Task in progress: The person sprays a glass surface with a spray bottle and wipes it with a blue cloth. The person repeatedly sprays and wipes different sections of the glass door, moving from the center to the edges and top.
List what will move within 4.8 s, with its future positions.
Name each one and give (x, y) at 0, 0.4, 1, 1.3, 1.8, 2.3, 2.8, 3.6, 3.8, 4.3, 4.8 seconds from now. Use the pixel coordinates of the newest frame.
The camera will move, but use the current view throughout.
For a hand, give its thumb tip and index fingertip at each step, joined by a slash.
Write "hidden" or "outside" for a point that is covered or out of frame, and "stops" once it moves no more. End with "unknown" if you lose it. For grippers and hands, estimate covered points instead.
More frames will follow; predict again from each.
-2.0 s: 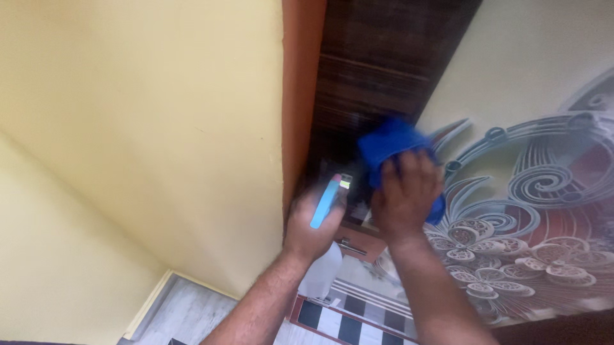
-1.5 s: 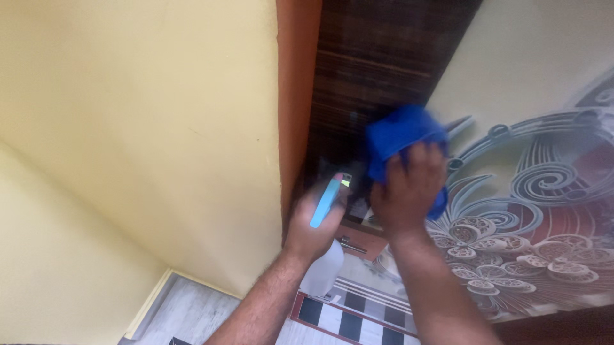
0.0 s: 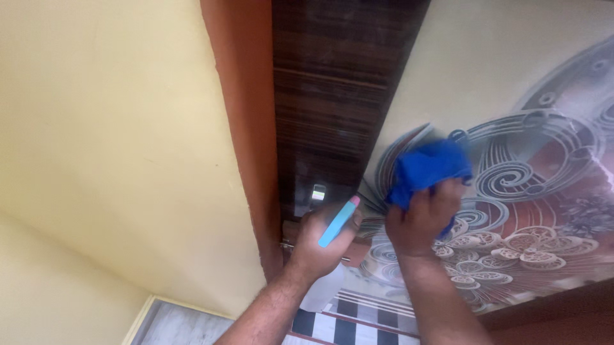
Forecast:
white spray bottle with blue and pink trigger head: (324, 286) (320, 286) (333, 290) (353, 297) (381, 298) (377, 293) (381, 289) (435, 293) (448, 295) (478, 310) (459, 305)
blue cloth: (429, 172) (386, 183) (426, 198) (476, 194) (535, 195) (468, 187) (434, 204) (574, 209) (601, 213) (584, 207) (482, 199)
left hand: (357, 221)/(359, 220) (357, 219)/(362, 220) (375, 227)/(372, 238) (397, 231)/(395, 230) (421, 229)/(414, 231) (412, 229)/(414, 220) (419, 223)/(417, 222) (469, 234)/(468, 231) (478, 232)/(471, 233) (502, 247)/(500, 242) (479, 236)/(473, 230)
right hand: (402, 191)/(415, 165) (365, 208)/(370, 194) (409, 216)/(414, 195) (453, 207)/(469, 185) (503, 205)/(534, 184) (445, 209)/(456, 180) (417, 226)/(416, 211) (543, 217)/(562, 202) (570, 222)/(590, 203) (547, 214)/(565, 197) (465, 229)/(468, 210)

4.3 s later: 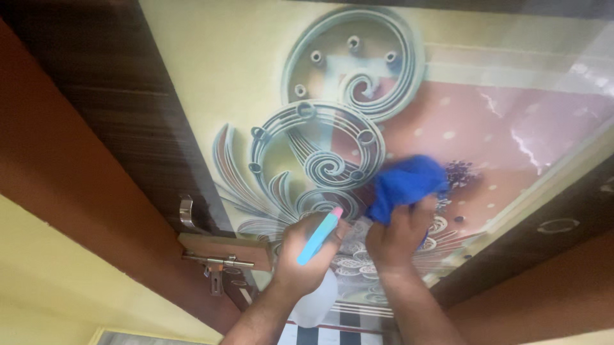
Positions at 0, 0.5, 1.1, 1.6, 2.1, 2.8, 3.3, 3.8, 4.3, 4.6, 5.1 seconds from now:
white spray bottle with blue and pink trigger head: (315, 299) (298, 297) (274, 282) (284, 293) (316, 292) (316, 291) (339, 291) (373, 294) (382, 291) (373, 291) (360, 289)
blue cloth: (407, 187) (345, 190) (375, 202) (441, 208) (449, 208) (389, 197) (436, 202) (518, 202) (542, 204) (524, 198) (458, 189)
left hand: (339, 234)/(341, 230) (317, 226)/(318, 221) (307, 217)/(310, 211) (327, 235)/(329, 232) (351, 234)/(356, 228) (351, 230)/(353, 226) (376, 232)/(375, 227) (411, 238)/(414, 234) (427, 229)/(423, 221) (414, 229)/(412, 219) (397, 229)/(398, 220)
right hand: (384, 197)/(387, 179) (335, 221)/(331, 202) (357, 214)/(357, 198) (423, 222)/(433, 201) (430, 222)/(443, 196) (370, 213)/(372, 195) (410, 215)/(420, 200) (493, 214)/(507, 197) (512, 214)/(536, 197) (494, 209)/(518, 193) (428, 192)/(446, 180)

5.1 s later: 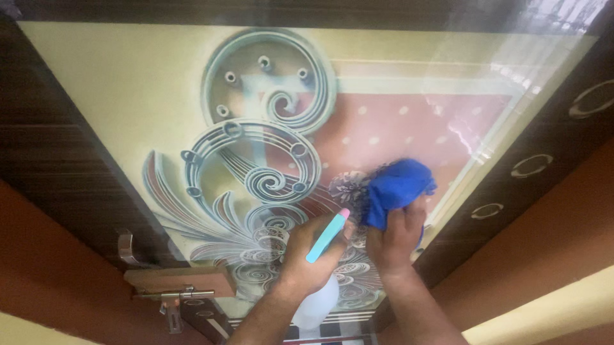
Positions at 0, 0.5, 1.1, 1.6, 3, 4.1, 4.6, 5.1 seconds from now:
white spray bottle with blue and pink trigger head: (318, 301) (326, 304) (370, 302) (410, 300) (367, 297) (390, 294) (424, 295) (434, 291)
blue cloth: (397, 189) (402, 207) (478, 195) (521, 189) (452, 181) (482, 199) (519, 196) (525, 196)
left hand: (347, 235)/(348, 226) (357, 236)/(357, 228) (401, 237)/(402, 234) (429, 234)/(430, 232) (406, 235)/(406, 229) (431, 233)/(432, 231) (467, 229)/(467, 229) (473, 222)/(471, 219)
right hand: (372, 195)/(385, 181) (383, 220)/(389, 205) (457, 208)/(468, 192) (501, 198)/(514, 181) (434, 202)/(437, 179) (462, 217)/(476, 193) (493, 208)/(514, 186) (501, 204)/(524, 183)

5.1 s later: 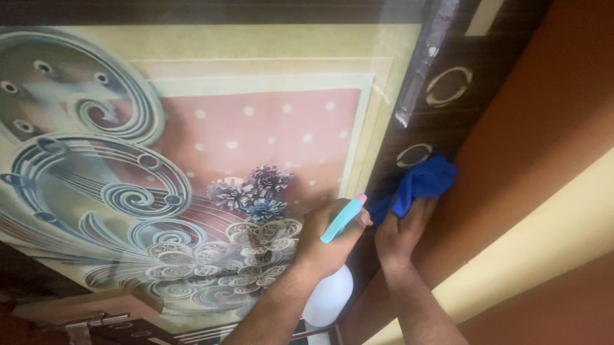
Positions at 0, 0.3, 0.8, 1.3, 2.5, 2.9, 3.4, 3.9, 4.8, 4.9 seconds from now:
white spray bottle with blue and pink trigger head: (328, 291) (315, 292) (285, 297) (256, 299) (289, 305) (296, 311) (290, 315) (215, 322) (9, 318) outside
blue cloth: (420, 184) (417, 183) (385, 180) (332, 182) (409, 181) (405, 181) (360, 173) (285, 166) (55, 62) (5, 44)
left hand: (365, 217)/(366, 213) (355, 223)/(356, 220) (322, 227)/(324, 219) (292, 225)/(295, 213) (319, 230)/(319, 236) (321, 233)/(324, 230) (311, 233)/(313, 230) (241, 235)/(242, 220) (26, 192)/(29, 151) (4, 189)/(18, 165)
right hand: (401, 194)/(418, 172) (400, 194)/(415, 173) (365, 194)/(374, 175) (314, 198)/(315, 178) (391, 190)/(407, 173) (386, 190)/(404, 171) (342, 196)/(347, 173) (287, 200)/(270, 174) (56, 102)/(22, 69) (39, 106)/outside

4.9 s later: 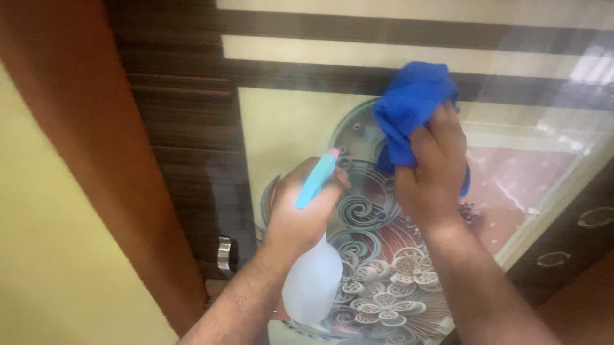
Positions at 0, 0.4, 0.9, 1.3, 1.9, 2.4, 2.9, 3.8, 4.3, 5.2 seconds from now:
white spray bottle with blue and pink trigger head: (313, 264) (271, 242) (242, 215) (237, 194) (228, 123) (216, 75) (202, 50) (179, 77) (191, 59) (231, 8)
blue cloth: (414, 106) (346, 66) (315, 24) outside outside outside outside outside outside outside
left hand: (337, 184)/(339, 171) (297, 153)/(300, 145) (265, 116)/(267, 91) (257, 90)/(258, 89) outside outside outside outside outside outside
right hand: (400, 139)/(396, 110) (350, 110)/(337, 67) (335, 85)/(309, 40) (348, 35)/(318, 1) outside outside outside outside outside outside

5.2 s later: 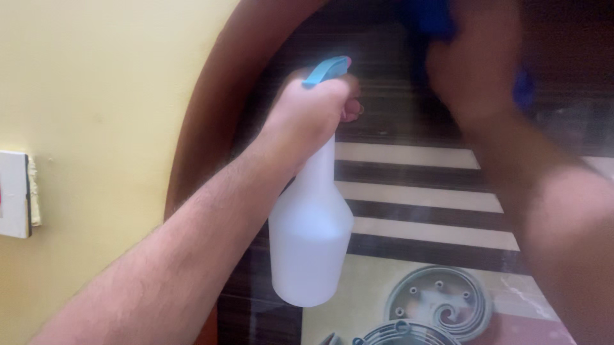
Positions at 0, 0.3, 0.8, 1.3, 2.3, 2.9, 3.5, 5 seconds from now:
white spray bottle with blue and pink trigger head: (312, 201) (319, 193) (324, 202) (332, 205) (353, 193) (357, 191) (357, 195) (340, 185)
blue cloth: (430, 21) (445, 19) (406, 27) (384, 46) (505, 15) (505, 13) (403, 42) (551, 24)
left hand: (348, 85)/(353, 100) (361, 79)/(353, 95) (369, 90)/(366, 105) (378, 91)/(380, 99) (408, 77)/(411, 86) (406, 78)/(406, 86) (400, 82)/(401, 90) (386, 76)/(394, 87)
right hand: (448, 42)/(445, 4) (460, 42)/(463, 7) (418, 62)/(422, 18) (409, 82)/(391, 41) (521, 36)/(523, 10) (512, 36)/(521, 9) (428, 70)/(417, 32) (543, 31)/(569, 5)

